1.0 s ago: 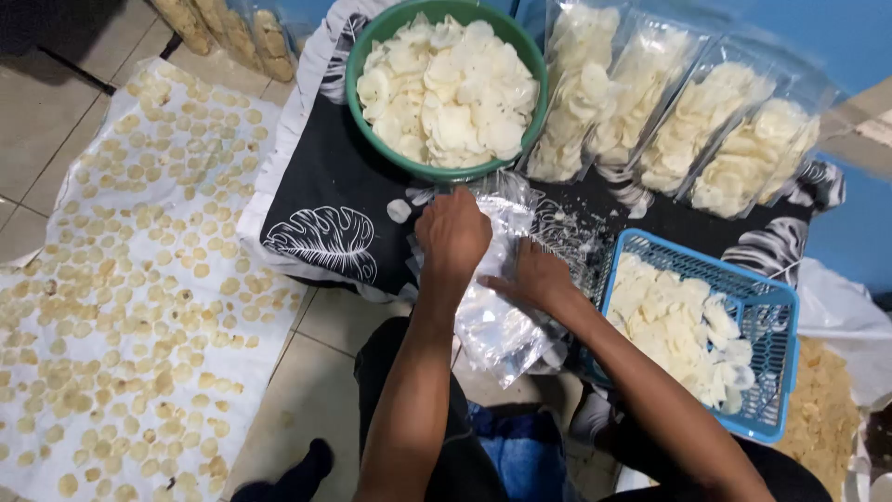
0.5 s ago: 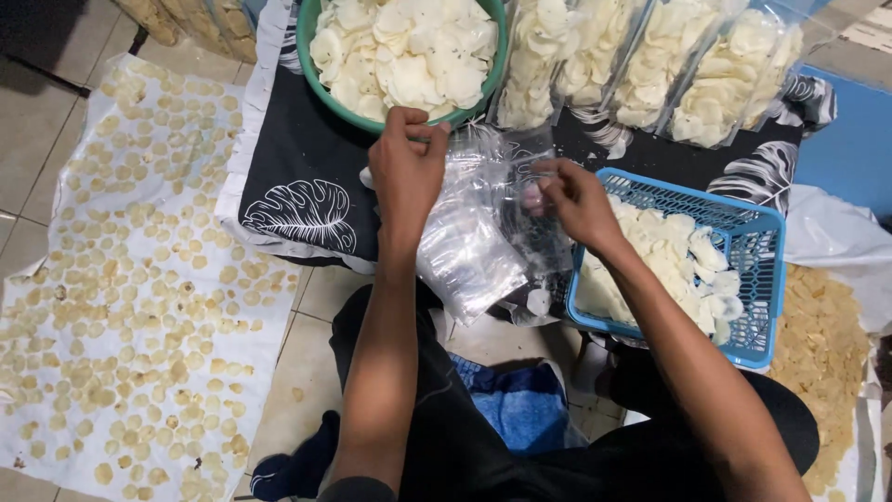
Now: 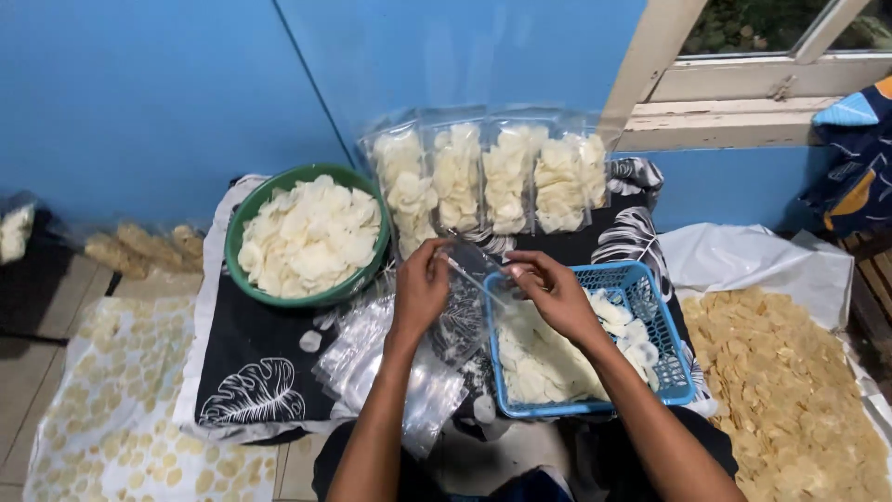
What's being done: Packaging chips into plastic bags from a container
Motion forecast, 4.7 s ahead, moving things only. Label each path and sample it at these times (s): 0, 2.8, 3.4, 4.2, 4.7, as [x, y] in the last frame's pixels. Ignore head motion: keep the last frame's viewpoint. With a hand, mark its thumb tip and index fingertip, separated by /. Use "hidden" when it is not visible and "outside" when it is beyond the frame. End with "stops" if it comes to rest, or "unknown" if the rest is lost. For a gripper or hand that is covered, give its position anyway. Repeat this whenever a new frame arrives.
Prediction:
clear plastic bag: [471, 286] [444, 262] [445, 272] [521, 278] [546, 308]
left hand: [443, 259]/[455, 245] [459, 285]/[456, 292] [469, 290]/[464, 309] [539, 336]/[534, 351] [586, 391]/[569, 392]

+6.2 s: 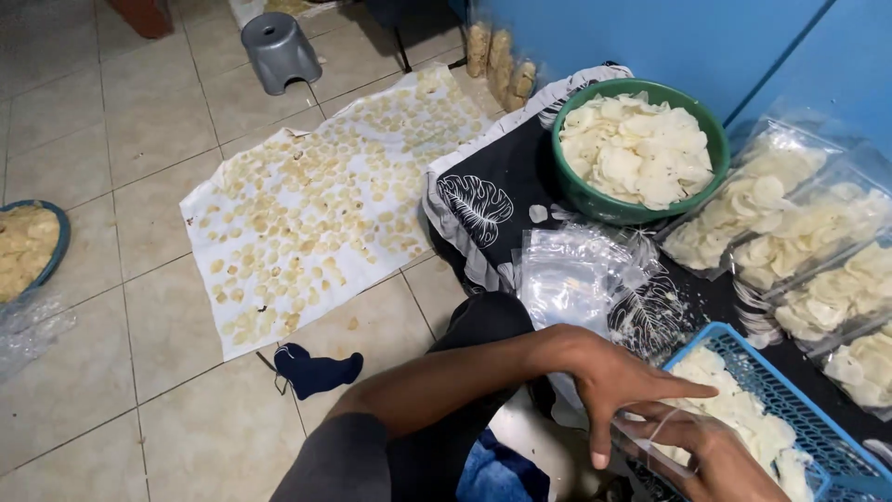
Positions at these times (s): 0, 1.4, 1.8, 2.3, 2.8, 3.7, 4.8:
clear plastic bag: [655, 443] [739, 362] [714, 371] [693, 331] [687, 336] [689, 343] [693, 340]
left hand: [598, 462]/[710, 386] [705, 372]/[725, 355] [665, 387]/[764, 340] [651, 341]/[715, 288] [640, 343]/[706, 294] [647, 354]/[702, 308] [652, 359]/[698, 304]
right hand: [646, 461]/[624, 438] [744, 383]/[746, 397] [695, 398]/[703, 418] [753, 420]/[753, 411] [710, 418]/[712, 407] [752, 366]/[762, 339] [727, 412]/[733, 414]

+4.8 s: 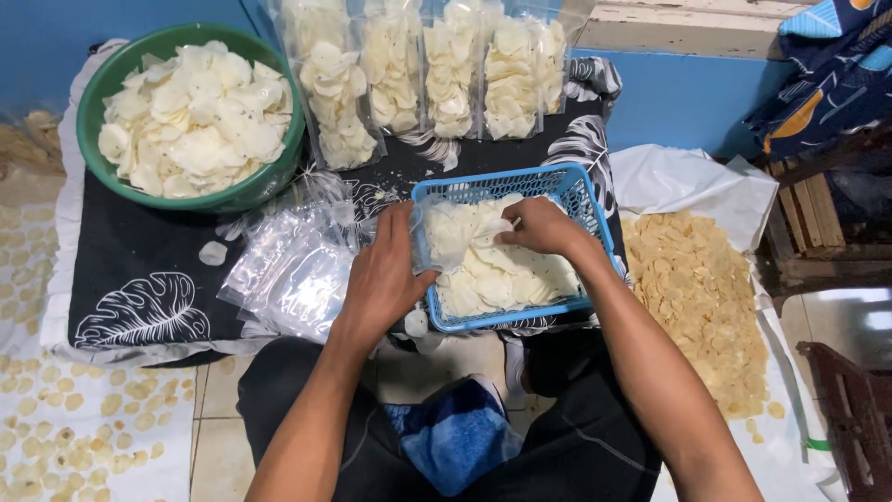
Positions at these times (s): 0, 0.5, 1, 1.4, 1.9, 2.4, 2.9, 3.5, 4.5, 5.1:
clear plastic bag: [436, 234] [435, 239] [437, 241] [440, 233] [444, 234] [442, 230] [374, 206] [408, 213] [387, 215] [370, 213]
white round chip: hidden [515, 198] [483, 214] [465, 209] [461, 211] hidden hidden hidden hidden hidden
left hand: [431, 275]/[412, 207] [429, 276]/[412, 209] [435, 274]/[416, 208] [442, 271]/[418, 211] [446, 272]/[417, 211] [443, 266]/[415, 205] [425, 230]/[370, 187] [418, 261]/[382, 197] [427, 246]/[366, 200] [395, 250]/[338, 206]
right hand: [503, 237]/[508, 231] [502, 216]/[510, 199] [481, 226]/[478, 212] [469, 222]/[467, 199] [461, 222]/[467, 198] [489, 195]/[480, 189] [516, 223]/[512, 215] [478, 260]/[480, 240] [506, 255]/[501, 259] [501, 261]/[500, 264]

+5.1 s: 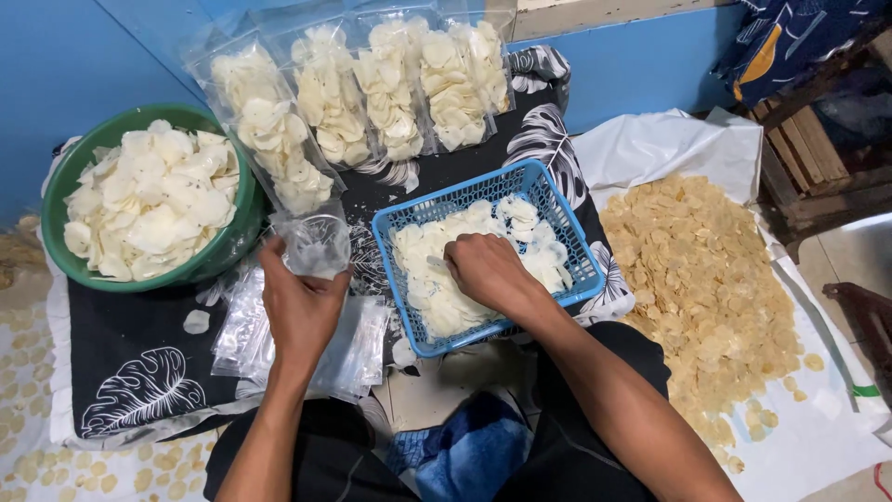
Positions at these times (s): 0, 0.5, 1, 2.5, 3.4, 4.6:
clear plastic bag: [314, 244] [379, 259] [397, 263] [388, 263] [395, 265] [397, 265]
white round chip: hidden [432, 199] [399, 244] hidden hidden hidden
left hand: [345, 275]/[282, 244] [395, 294]/[357, 236] [404, 300]/[370, 245] [395, 299]/[356, 247] [400, 301]/[362, 247] [401, 298]/[365, 245]
right hand: [457, 263]/[459, 266] [448, 212]/[444, 210] [416, 242]/[407, 239] [473, 274]/[466, 255] [460, 277]/[456, 263] [436, 218]/[432, 215]

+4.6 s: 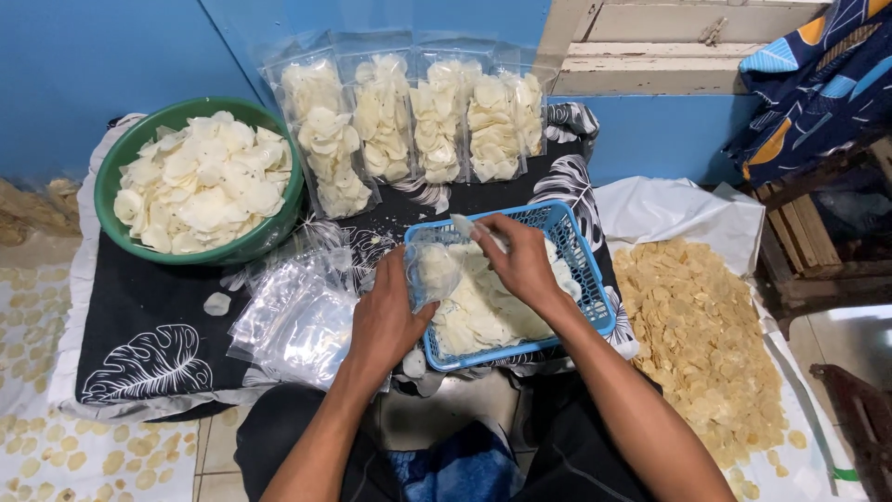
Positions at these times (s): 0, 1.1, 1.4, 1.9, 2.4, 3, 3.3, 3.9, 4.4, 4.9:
clear plastic bag: [431, 272] [439, 276] [438, 278] [439, 274] [438, 271] [436, 270] [423, 266] [413, 267] [417, 274] [427, 272]
white round chip: [464, 226] [450, 250] [434, 257] [453, 268] hidden hidden hidden hidden hidden hidden
right hand: [477, 233]/[473, 230] [460, 241]/[456, 238] [450, 250]/[433, 237] [459, 256]/[459, 249] [469, 231]/[470, 252] [471, 303]/[474, 291] [477, 308]/[476, 289] [473, 300]/[471, 279] [464, 289]/[464, 290] [449, 297]/[459, 291]

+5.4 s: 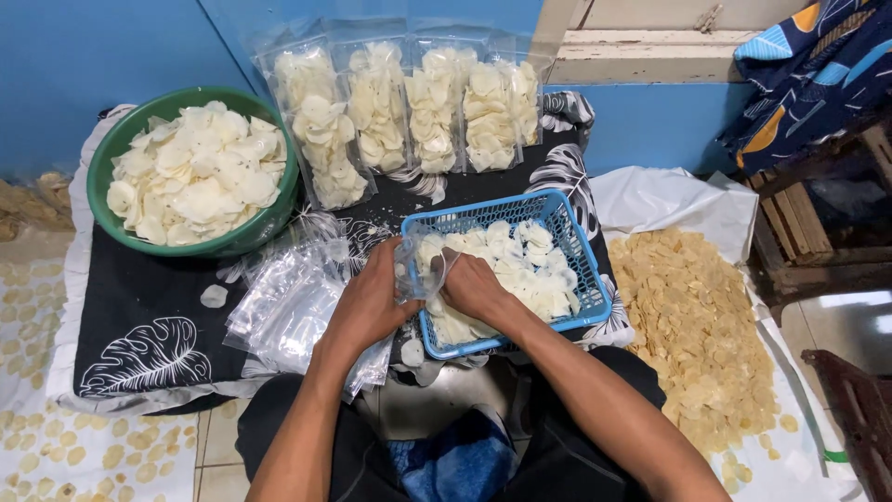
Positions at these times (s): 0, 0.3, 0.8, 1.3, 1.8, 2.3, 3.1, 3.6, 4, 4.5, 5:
clear plastic bag: [420, 268] [419, 265] [417, 265] [420, 264] [413, 269] [421, 266] [421, 266] [422, 253] [412, 251] stops
white round chip: [447, 258] [439, 238] [428, 248] hidden hidden hidden hidden hidden hidden hidden hidden
right hand: [442, 279]/[445, 274] [451, 245]/[450, 231] [439, 249]/[436, 242] [444, 246]/[445, 254] [520, 232]/[524, 227] [467, 336]/[476, 266] [489, 241]/[480, 237] [477, 268]/[478, 258] [468, 282]/[467, 269] [468, 286]/[470, 272] [492, 200]/[493, 193]

